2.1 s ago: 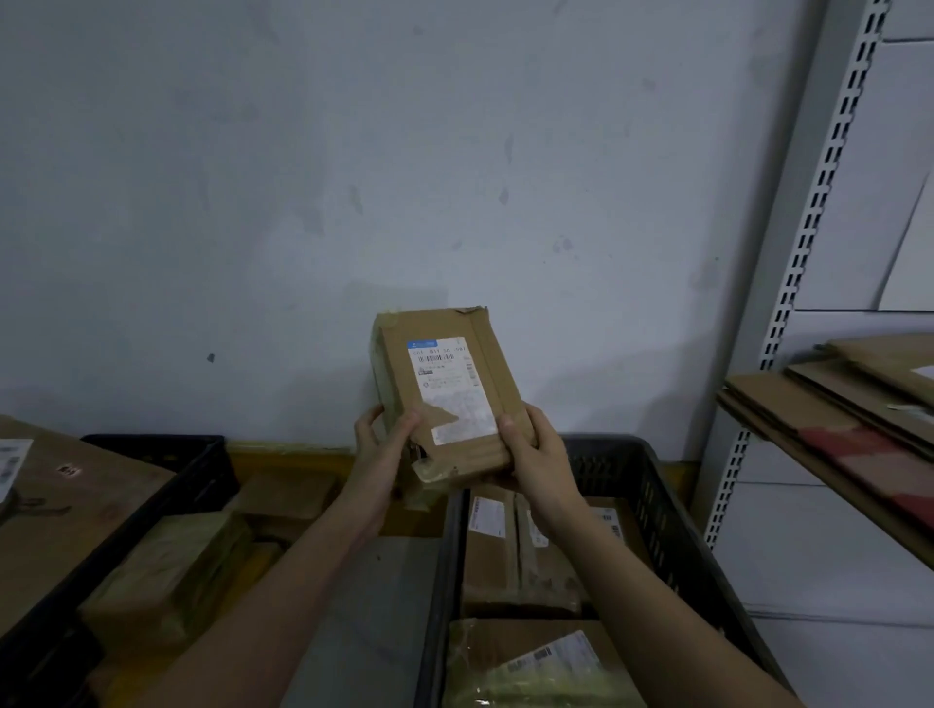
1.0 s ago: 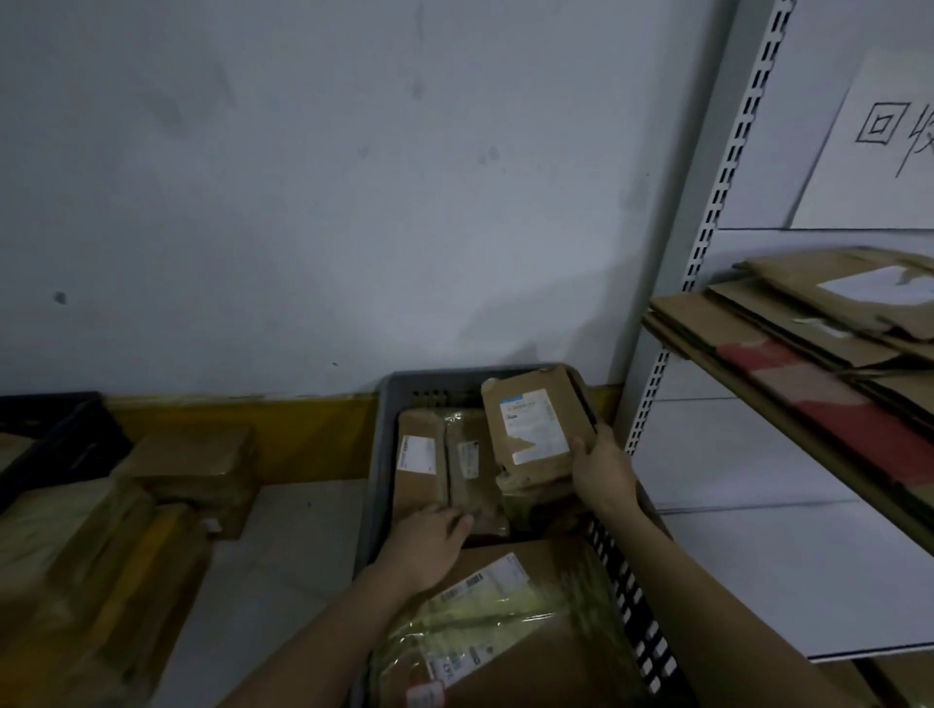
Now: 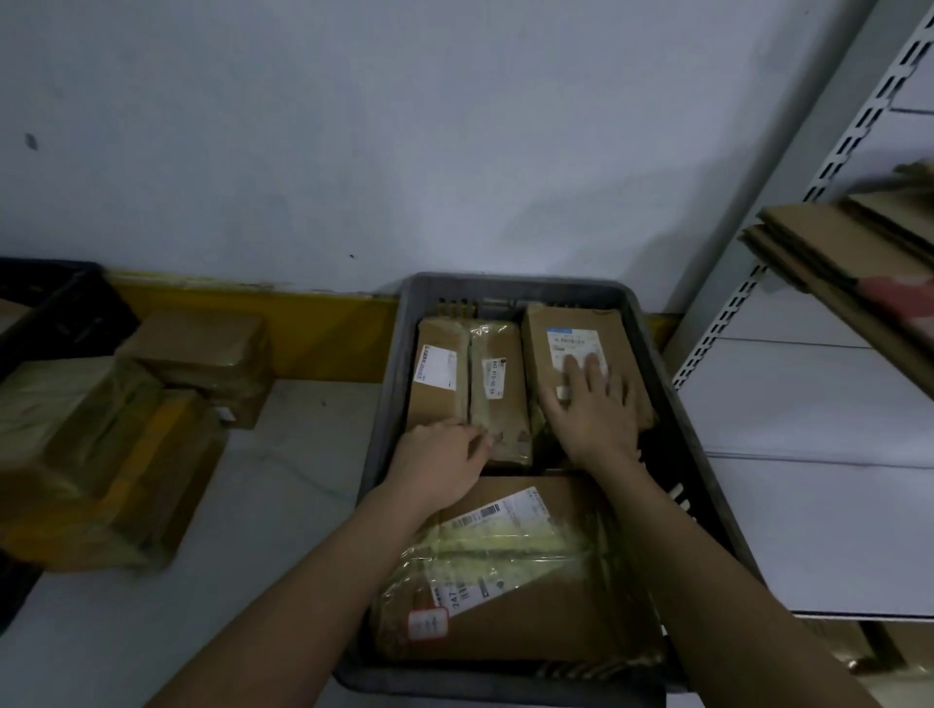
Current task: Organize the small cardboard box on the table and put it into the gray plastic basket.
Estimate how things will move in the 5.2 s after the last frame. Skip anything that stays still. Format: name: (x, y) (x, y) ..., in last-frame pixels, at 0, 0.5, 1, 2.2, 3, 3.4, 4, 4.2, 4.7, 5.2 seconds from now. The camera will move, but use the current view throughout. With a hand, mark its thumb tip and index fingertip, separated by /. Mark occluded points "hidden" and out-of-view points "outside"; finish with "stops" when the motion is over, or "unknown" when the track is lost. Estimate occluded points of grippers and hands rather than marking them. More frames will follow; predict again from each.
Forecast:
box wrapped in yellowish-green tape: (66, 426) (66, 426) (66, 426) (78, 411) (90, 370) (136, 358) (186, 346) (194, 340) (351, 285) (486, 322)
left hand: (491, 433)/(485, 429) (488, 442)/(486, 427) (374, 353)/(376, 332) (76, 440)/(34, 412) (8, 396)/outside outside/(86, 386) (66, 370)/(87, 353) (99, 362)/(101, 352) (262, 297)/(262, 276) (412, 397)/(391, 340)
right hand: (546, 384)/(572, 354) (544, 383)/(570, 353) (466, 345)/(478, 320) (67, 423)/(93, 412) (109, 409)/(142, 410) (167, 378)/(158, 382) (204, 358)/(222, 330) (198, 355)/(226, 313) (387, 309)/(409, 269) (525, 329)/(546, 301)

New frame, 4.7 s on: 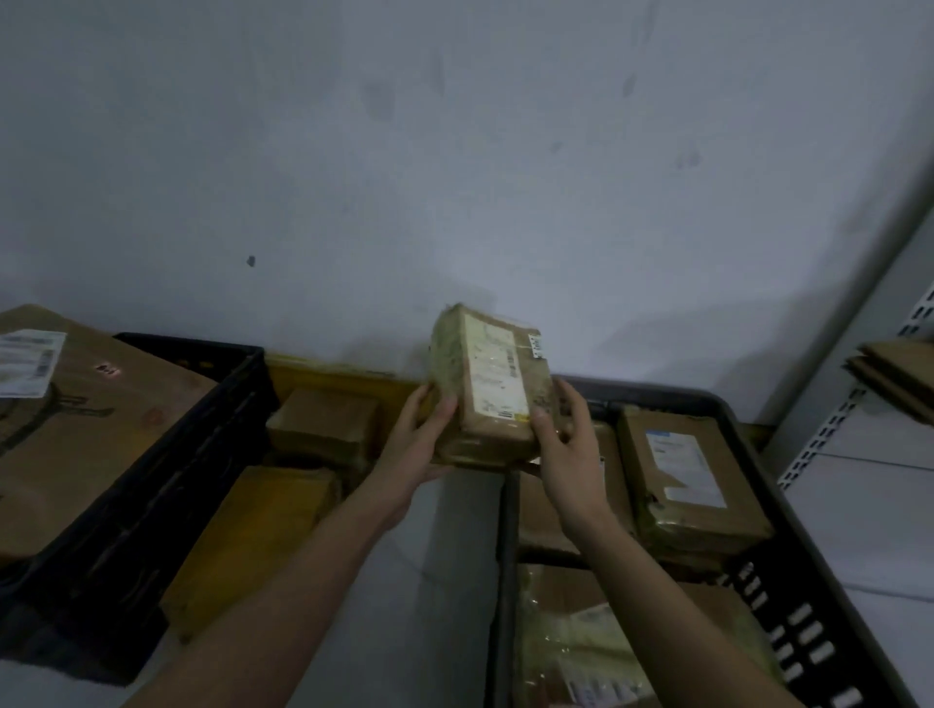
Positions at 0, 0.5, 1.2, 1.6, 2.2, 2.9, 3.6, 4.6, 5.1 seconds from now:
box wrapped in yellowish-green tape: (492, 384) (601, 423) (571, 428) stops
yellow box with white label: (255, 552) (255, 552) (255, 552) (255, 552) (255, 552) (251, 553) (255, 549) (286, 507) (275, 574)
left hand: (455, 395)/(437, 376) (537, 487)/(518, 433) (529, 505)/(523, 430) (524, 502)/(526, 437) (508, 485)/(480, 449) (271, 561)/(220, 526) (230, 569)/(212, 555) (299, 538)/(237, 480) (263, 589)/(176, 510)
right hand: (539, 410)/(555, 377) (649, 434)/(664, 410) (561, 459)/(567, 424) (581, 480)/(569, 432) (553, 434)/(557, 406) (311, 529)/(337, 520) (316, 564)/(327, 562) (337, 548)/(361, 495) (275, 700)/(313, 588)

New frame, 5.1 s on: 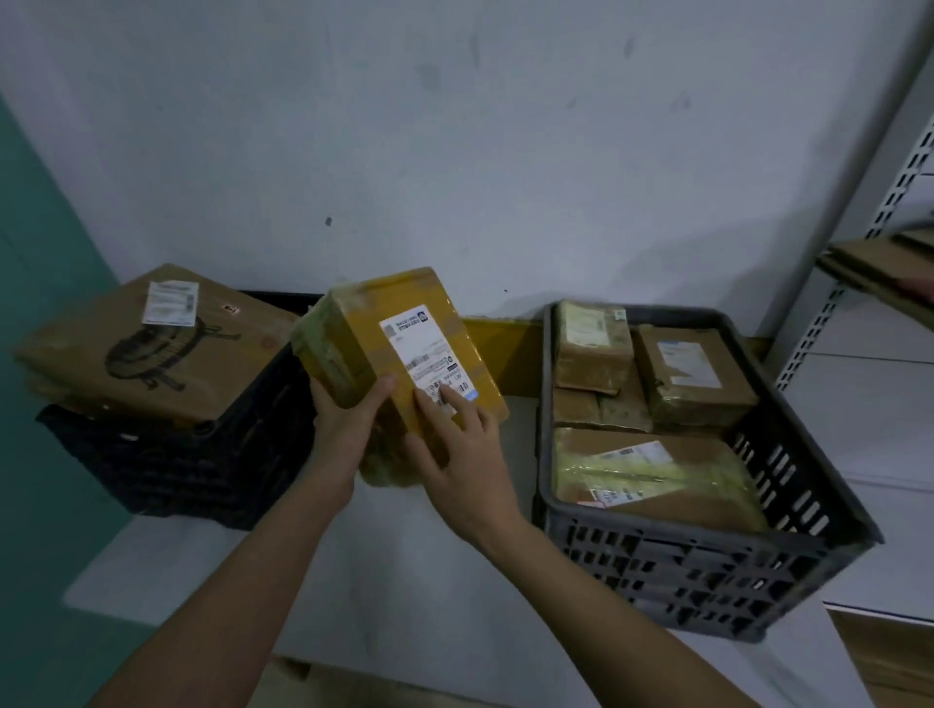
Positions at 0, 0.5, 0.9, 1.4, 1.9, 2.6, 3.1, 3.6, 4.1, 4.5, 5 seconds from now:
yellow box with white label: (401, 372) (423, 361) (461, 373) (456, 325) (525, 271) (586, 270) (622, 391) (615, 419) (612, 421) (621, 423) (624, 417)
left hand: (397, 376)/(326, 357) (383, 352)/(379, 353) (403, 316)/(376, 283) (404, 342)/(367, 317) (485, 359)/(386, 287) (558, 327)/(522, 294) (610, 392)/(572, 383) (597, 420)/(571, 374) (602, 434)/(597, 391) (567, 400)/(538, 361) (376, 363)/(358, 357)
right hand: (410, 433)/(422, 386) (497, 382)/(502, 363) (550, 365)/(544, 344) (550, 345)/(593, 311) (609, 296)/(631, 272) (606, 332)/(658, 283) (680, 372)/(697, 365) (661, 403)/(685, 399) (663, 412)/(685, 415) (650, 369)/(685, 353) (436, 331)/(443, 335)

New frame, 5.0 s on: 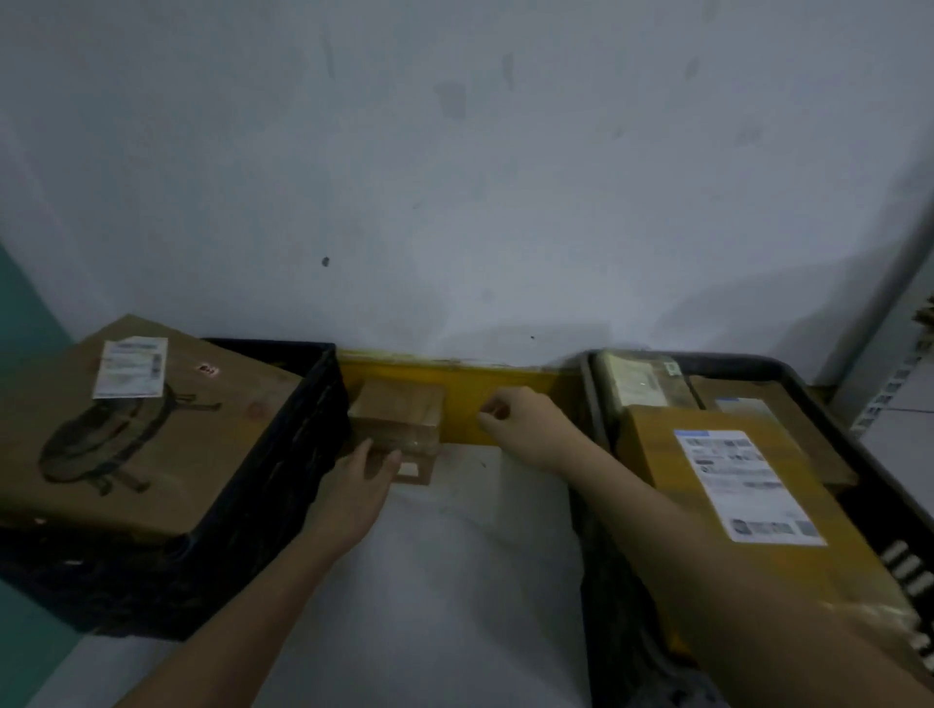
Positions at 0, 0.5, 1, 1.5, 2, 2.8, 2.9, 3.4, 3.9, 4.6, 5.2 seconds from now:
flat brown box with white shipping label: (397, 413) (391, 405) (400, 406) (411, 331) (491, 299) (587, 313) (610, 330) (680, 288) (758, 230) (735, 351) (714, 376)
left hand: (398, 449)/(370, 434) (364, 408)/(338, 405) (377, 397)/(362, 406) (379, 334)/(362, 332) (455, 257)/(470, 294) (536, 269)/(485, 261) (541, 298)/(522, 307) (740, 390)/(601, 329) (838, 290)/(688, 273) (722, 408)/(687, 405) (718, 388)/(687, 397)
right hand: (476, 411)/(481, 411) (421, 405)/(433, 429) (430, 406)/(435, 418) (444, 320)/(474, 328) (528, 365)/(519, 280) (731, 332)/(695, 290) (762, 344)/(715, 308) (782, 297)/(806, 273) (825, 231)/(894, 202) (729, 348)/(768, 319) (704, 363)/(738, 347)

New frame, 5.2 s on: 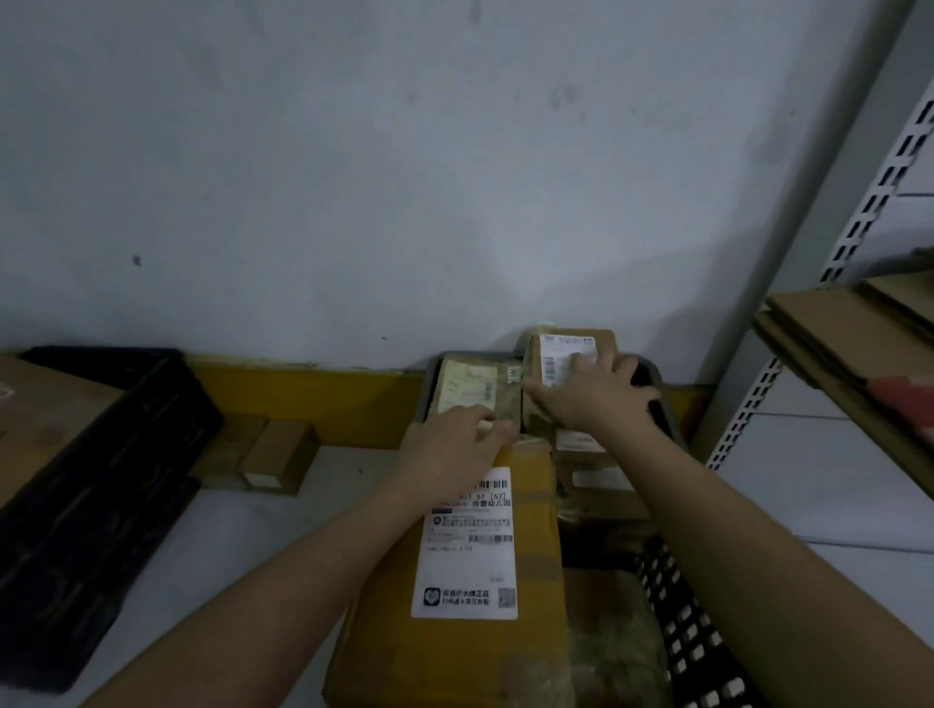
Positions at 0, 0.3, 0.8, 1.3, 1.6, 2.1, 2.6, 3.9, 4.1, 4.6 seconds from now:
small narrow box marked 2-4: (279, 455) (279, 455) (276, 450) (303, 479) (304, 439) (186, 404) (197, 447) (628, 694) (638, 693) (638, 693)
left hand: (513, 415)/(502, 419) (364, 348)/(368, 350) (237, 455)/(246, 446) (263, 480)/(265, 474) (264, 435)/(257, 421) (95, 391)/(159, 398) outside/(94, 398) outside/(552, 592) (517, 625)/(511, 538) (212, 437)/(214, 426)
right hand: (523, 378)/(580, 353) (404, 304)/(427, 304) (261, 453)/(260, 466) (289, 479)/(302, 477) (303, 450)/(309, 449) (208, 410)/(162, 418) (238, 474)/(254, 461) (632, 665)/(660, 631) (653, 592)/(693, 554) (246, 410)/(275, 409)

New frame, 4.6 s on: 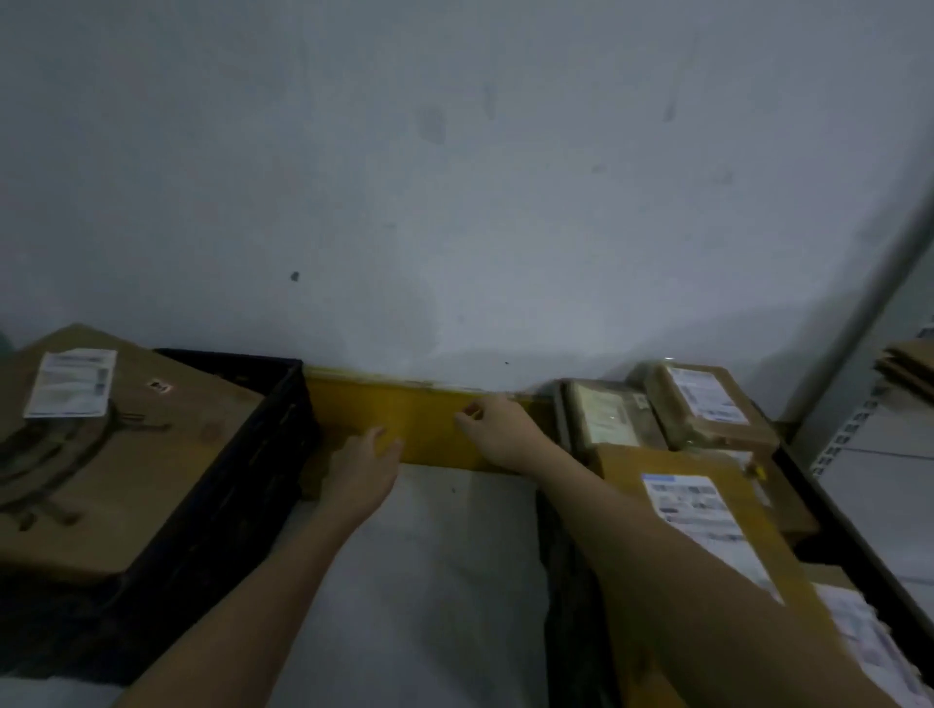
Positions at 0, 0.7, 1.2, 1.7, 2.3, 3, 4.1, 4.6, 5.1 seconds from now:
small taped box with red stamp: (321, 470) (333, 465) (338, 469) (351, 497) (384, 634) (403, 651) (509, 464) (580, 450) (609, 456)
left hand: (400, 437)/(383, 430) (340, 479)/(318, 458) (351, 485)/(323, 460) (357, 521)/(335, 484) (397, 677)/(365, 626) outside (549, 545)/(465, 484) (685, 518)/(577, 447) (702, 534)/(603, 442)
right hand: (454, 412)/(462, 415) (378, 482)/(398, 486) (374, 483)/(395, 475) (374, 538)/(395, 526) (428, 658)/(420, 666) (501, 706)/(469, 702) (700, 558)/(685, 450) (746, 528)/(716, 484) (792, 551)/(787, 465)

